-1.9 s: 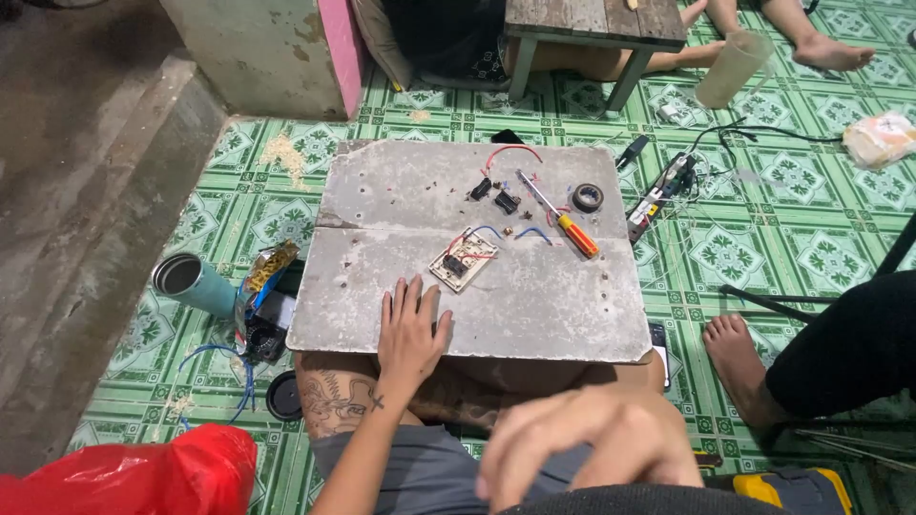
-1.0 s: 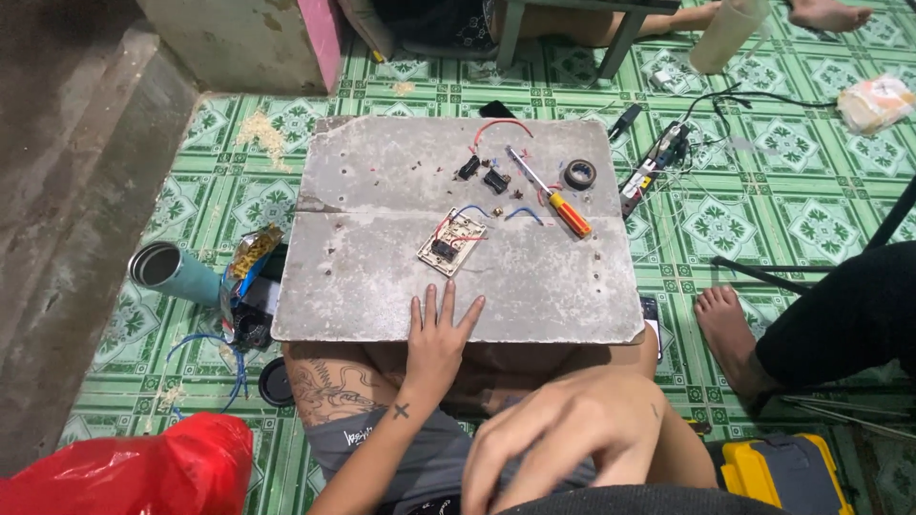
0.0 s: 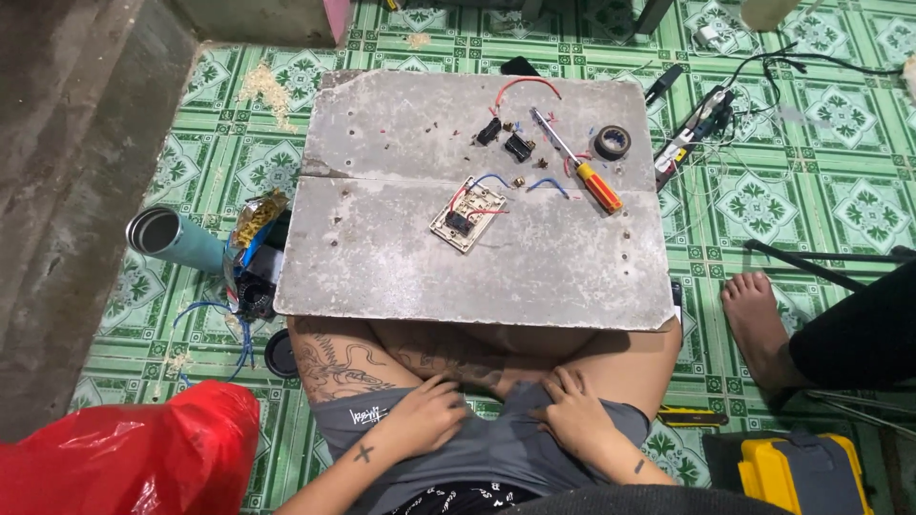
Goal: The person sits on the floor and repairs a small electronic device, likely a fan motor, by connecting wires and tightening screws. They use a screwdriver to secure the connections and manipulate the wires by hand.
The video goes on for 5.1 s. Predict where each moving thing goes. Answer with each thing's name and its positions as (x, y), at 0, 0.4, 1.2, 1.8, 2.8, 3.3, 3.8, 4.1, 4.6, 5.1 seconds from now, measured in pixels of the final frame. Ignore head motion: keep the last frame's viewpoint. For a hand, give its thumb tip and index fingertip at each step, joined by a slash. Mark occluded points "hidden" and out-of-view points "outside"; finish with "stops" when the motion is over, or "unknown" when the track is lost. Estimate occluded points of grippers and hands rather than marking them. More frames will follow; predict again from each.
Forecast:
cream socket base with red and blue wires: (468, 215) (468, 215) (469, 210) (440, 184) (423, 172) stops
black plastic socket module: (518, 147) (518, 147) (518, 147) (514, 142) (514, 169) (524, 159) (543, 175) (541, 180) (516, 159) (507, 159)
left hand: (460, 430)/(466, 415) (432, 402)/(419, 398) (458, 248)/(454, 182) (421, 215)/(425, 154) (497, 169)/(506, 150) (506, 157)/(516, 147) (547, 187)/(555, 176) (543, 194)/(550, 182) (528, 175)/(528, 161) (514, 163)/(524, 151)
right hand: (537, 428)/(537, 410) (539, 407)/(535, 405) (524, 179)/(519, 161) (521, 155)/(512, 135) (562, 130)/(546, 128) (540, 138)/(545, 131) (653, 316)/(634, 306) (622, 363)/(611, 356) (599, 370)/(591, 376) (561, 191)/(557, 182)

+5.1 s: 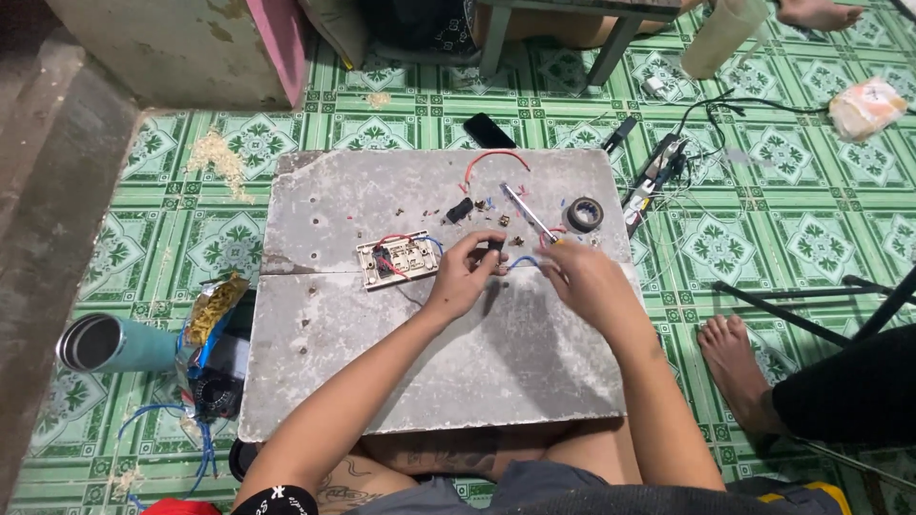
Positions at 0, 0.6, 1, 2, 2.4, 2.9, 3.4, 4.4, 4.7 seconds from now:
small brass terminal: (517, 240) (508, 224) (516, 228) (502, 249) stops
right hand: (545, 276)/(541, 265) (517, 229)/(508, 219) (522, 229)/(519, 218) (501, 258)/(503, 240) (506, 260)/(511, 244) stops

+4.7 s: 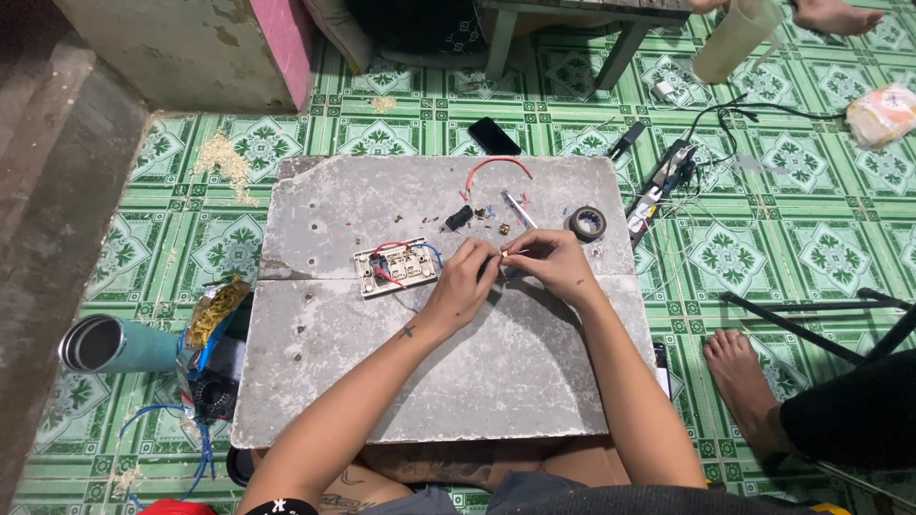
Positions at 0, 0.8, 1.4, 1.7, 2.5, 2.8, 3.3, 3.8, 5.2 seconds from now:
small brass terminal: (504, 253) (515, 241) (517, 236) (521, 237) (519, 240) (511, 248) (510, 251) (506, 248) (518, 240)
left hand: (497, 257)/(499, 261) (494, 269)/(500, 251) (500, 267)/(504, 254) (500, 266)/(504, 242) (501, 265)/(503, 242) (500, 262)/(503, 240) (500, 261)/(503, 236) (497, 264)/(499, 240) (489, 264)/(489, 233)
right hand: (502, 265)/(508, 254) (517, 250)/(518, 232) (523, 244)/(526, 225) (523, 242)/(526, 223) (519, 245)/(521, 226) (513, 253)/(516, 241) (515, 255)/(511, 248) (511, 254)/(505, 250) (528, 244)/(521, 230)

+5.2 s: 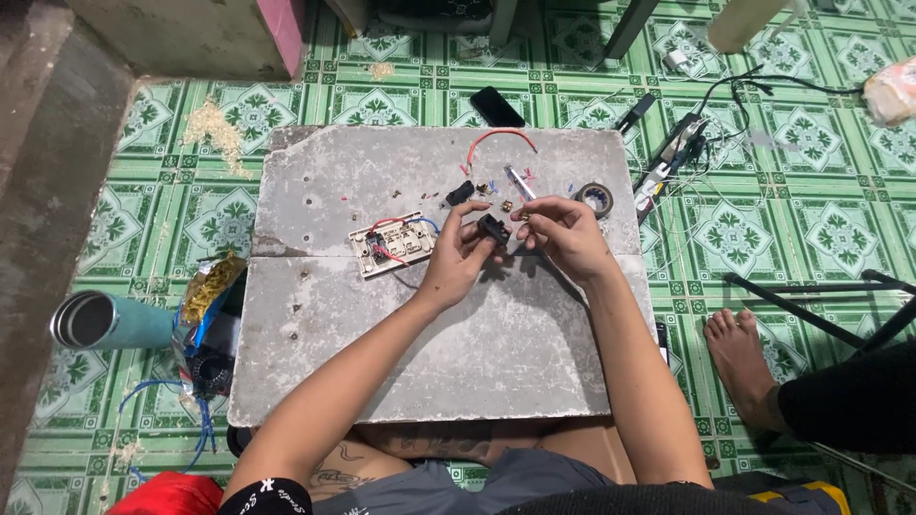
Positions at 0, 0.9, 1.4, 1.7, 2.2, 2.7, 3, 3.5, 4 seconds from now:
small brass terminal: (507, 206) (507, 206) (507, 206) (508, 207) (513, 208) (511, 226) (518, 227) (517, 231) (514, 234)
right hand: (531, 220)/(524, 205) (518, 218)/(518, 207) (515, 208)/(509, 197) (512, 210)/(507, 204) (512, 211)/(515, 205) (503, 225)/(507, 218) (505, 226)/(505, 224) stops

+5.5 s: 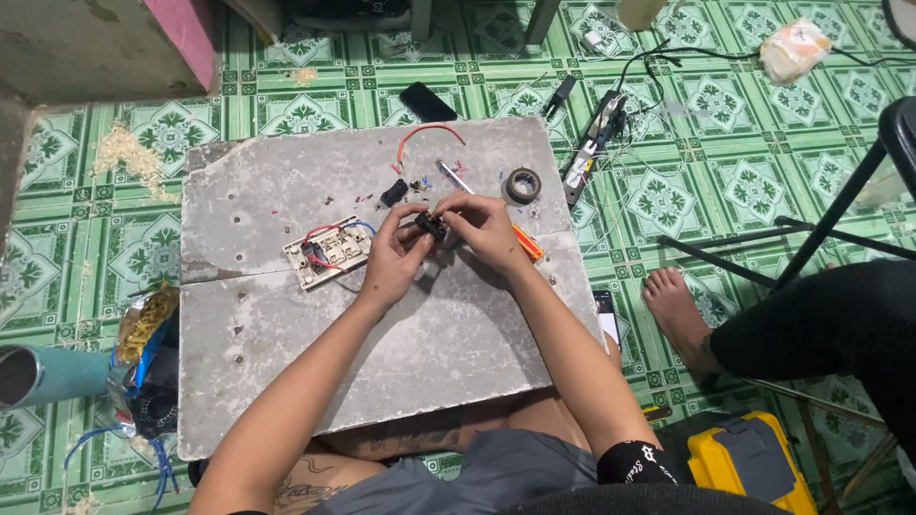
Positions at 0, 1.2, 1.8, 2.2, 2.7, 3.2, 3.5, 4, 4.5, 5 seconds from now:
cream socket base with red and blue wires: (328, 252) (328, 252) (328, 252) (328, 252) (333, 253) (346, 240) (380, 221) (406, 229) stops
black plastic socket module: (431, 226) (427, 226) (444, 209) (457, 194) (441, 209) (421, 230) (423, 226) (421, 227) stops
left hand: (429, 235)/(425, 207) (424, 234)/(418, 201) (430, 246)/(417, 199) (358, 260)/(334, 203) (326, 299)/(294, 229) (342, 262)/(318, 216) (380, 252)/(345, 184) (400, 253)/(373, 190) (400, 257)/(371, 192) (403, 261)/(376, 194)
right hand: (441, 214)/(435, 212) (443, 223)/(431, 198) (435, 235)/(441, 187) (452, 209)/(462, 168) (437, 231)/(443, 184) (423, 253)/(419, 207) (424, 248)/(424, 202) (421, 243)/(425, 211) (418, 245)/(418, 218) (416, 246)/(417, 220)

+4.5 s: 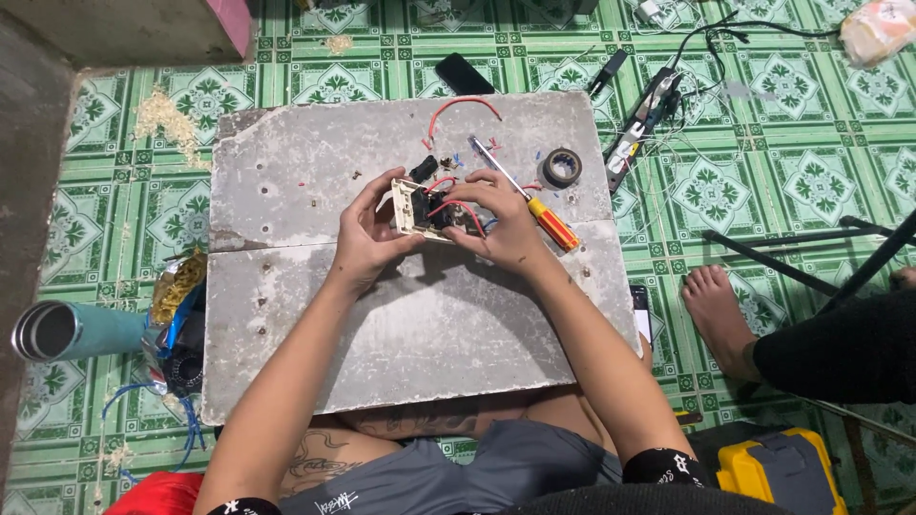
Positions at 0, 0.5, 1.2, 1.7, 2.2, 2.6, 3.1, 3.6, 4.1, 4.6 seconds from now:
cream socket base with red and blue wires: (432, 213) (435, 214) (438, 219) (441, 232) (432, 258) stops
black plastic socket module: (442, 213) (442, 214) (442, 219) (446, 230) (435, 254) stops
left hand: (425, 242)/(399, 171) (427, 246)/(404, 173) (429, 251)/(407, 179) (418, 248)/(407, 176) (358, 194)/(373, 182) (365, 189)/(375, 185) (417, 221)/(408, 194) (396, 209)/(397, 201) (384, 211)/(389, 206) (426, 226)/(423, 202)
right hand: (445, 230)/(446, 201) (442, 231)/(445, 203) (441, 239)/(446, 208) (448, 250)/(455, 222) (446, 275)/(442, 256) (440, 274)/(439, 259) (440, 267)/(438, 259) (446, 251)/(443, 253) (449, 229)/(446, 231) (431, 226)/(427, 218)

